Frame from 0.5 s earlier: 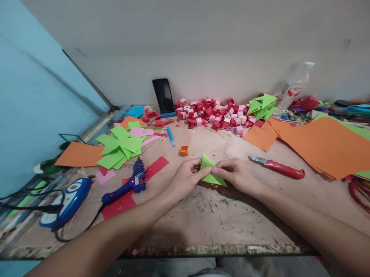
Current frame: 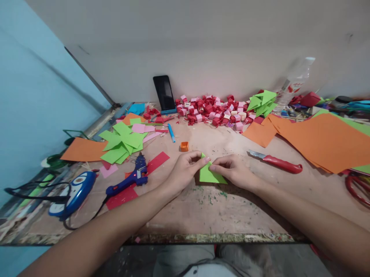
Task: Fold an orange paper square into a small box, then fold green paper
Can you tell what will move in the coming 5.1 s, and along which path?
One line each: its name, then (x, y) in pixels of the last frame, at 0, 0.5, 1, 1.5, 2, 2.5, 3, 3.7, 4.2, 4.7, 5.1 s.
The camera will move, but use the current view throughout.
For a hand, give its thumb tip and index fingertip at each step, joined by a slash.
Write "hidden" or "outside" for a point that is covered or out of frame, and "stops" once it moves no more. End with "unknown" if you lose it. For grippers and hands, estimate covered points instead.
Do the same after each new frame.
green paper square: (209, 172) (209, 168) (206, 162) (212, 158) (212, 156) (213, 160) (214, 158) (215, 156) (213, 161) (212, 165) (212, 166)
left hand: (212, 159)/(209, 166) (209, 157)/(208, 164) (211, 158)/(204, 163) (207, 157)/(199, 155) (211, 173)/(215, 170) (202, 166)/(210, 166) (210, 171)/(213, 167) (210, 160)/(202, 152) (210, 160)/(209, 165) (211, 161)/(208, 167) (214, 164)/(210, 169)
right hand: (209, 168)/(215, 178) (210, 163)/(214, 172) (208, 170)/(204, 151) (217, 161)/(211, 152) (216, 156)/(216, 160) (214, 158)/(216, 165) (215, 156)/(214, 160) (213, 159)/(209, 160) (211, 163)/(208, 164) (212, 161)/(210, 171) (214, 157)/(216, 168)

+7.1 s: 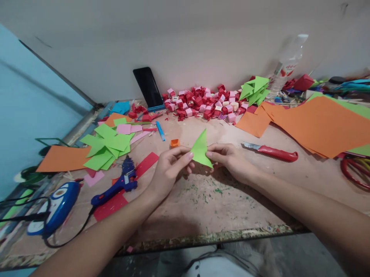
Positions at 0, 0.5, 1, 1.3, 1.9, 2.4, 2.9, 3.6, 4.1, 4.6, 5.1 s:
green paper square: (201, 150) (200, 150) (203, 157) (201, 158) (200, 158) (197, 161) (200, 162) (201, 163) (201, 166) stops
left hand: (196, 154)/(196, 157) (201, 158)/(196, 162) (200, 156)/(196, 154) (196, 156)/(194, 150) (194, 151)/(194, 149) (198, 155)/(194, 141) (200, 155)/(198, 160) (198, 155)/(199, 163) (201, 157)/(202, 164) (204, 160)/(201, 167) (201, 158)/(200, 162)
right hand: (203, 155)/(201, 156) (201, 165)/(194, 141) (203, 157)/(202, 156) (206, 157)/(199, 153) (214, 164)/(195, 154) (200, 160)/(198, 159) (199, 164)/(202, 167) (199, 163)/(203, 169) (201, 160)/(209, 170) (203, 157)/(204, 162) (199, 161)/(203, 170)

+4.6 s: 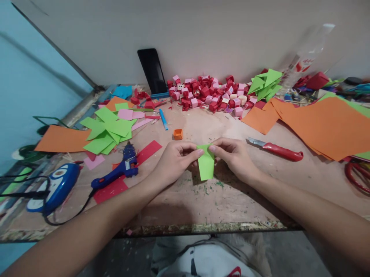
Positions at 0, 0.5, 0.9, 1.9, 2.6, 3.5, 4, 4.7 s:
green paper square: (206, 162) (204, 160) (193, 153) (204, 154) (205, 158) (206, 162) (204, 155) (197, 153)
left hand: (209, 152)/(205, 160) (205, 150)/(204, 154) (191, 137)/(191, 141) (204, 147)/(200, 155) (206, 149)/(199, 161) (208, 151)/(201, 164) (203, 147)/(201, 156) (193, 136)/(191, 140)
right hand: (208, 149)/(208, 155) (204, 153)/(206, 162) (201, 159)/(200, 171) (206, 154)/(210, 162) (204, 153)/(211, 164) (206, 151)/(211, 160) (207, 149)/(211, 159) (208, 149)/(208, 156)

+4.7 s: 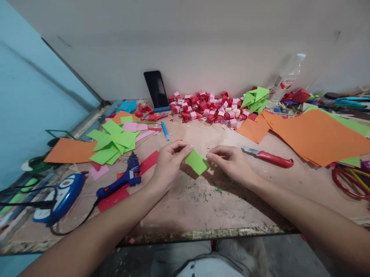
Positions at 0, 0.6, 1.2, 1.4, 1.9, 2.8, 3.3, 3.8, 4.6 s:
green paper square: (196, 162) (202, 155) (205, 155) (203, 155) (206, 159) (203, 163) (203, 168) (203, 167) (205, 159)
left hand: (192, 145)/(191, 149) (204, 159)/(201, 162) (202, 158)/(201, 154) (204, 158)/(202, 151) (196, 156)/(200, 155) (203, 156)/(197, 166) (203, 159)/(198, 170) (203, 158)/(197, 172) (205, 161)/(202, 166)
right hand: (206, 157)/(206, 163) (207, 155)/(204, 153) (208, 158)/(204, 156) (207, 158)/(202, 156) (216, 149)/(204, 156) (203, 163)/(207, 169) (200, 167)/(203, 175) (199, 168)/(203, 174) (205, 158)/(205, 164)

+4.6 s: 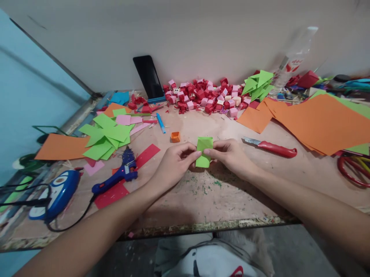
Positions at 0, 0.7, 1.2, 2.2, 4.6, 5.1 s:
left hand: (203, 153)/(201, 158) (204, 153)/(203, 161) (206, 156)/(202, 163) (204, 151)/(200, 160) (235, 200)/(205, 210) (205, 149)/(200, 154)
right hand: (203, 151)/(204, 157) (204, 149)/(212, 160) (206, 146)/(209, 156) (203, 149)/(209, 160) (206, 145)/(211, 155) (203, 148)/(206, 148)

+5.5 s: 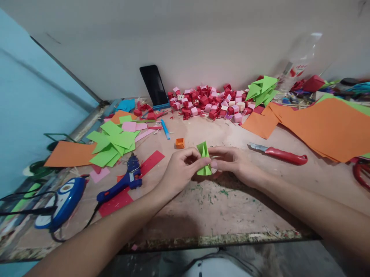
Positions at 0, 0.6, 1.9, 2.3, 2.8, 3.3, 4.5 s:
green paper square: (203, 158) (208, 157) (197, 146) (199, 148) (205, 155) stops
left hand: (212, 159)/(202, 167) (206, 156)/(204, 160) (198, 147)/(197, 144) (199, 149)/(200, 145) (208, 158)/(207, 156) (210, 161)/(210, 165) (209, 161)/(208, 168)
right hand: (208, 164)/(200, 153) (210, 158)/(207, 158) (214, 164)/(200, 153) (211, 161)/(202, 154) (208, 163)/(206, 165) (207, 166)/(208, 168) (206, 164)/(207, 169)

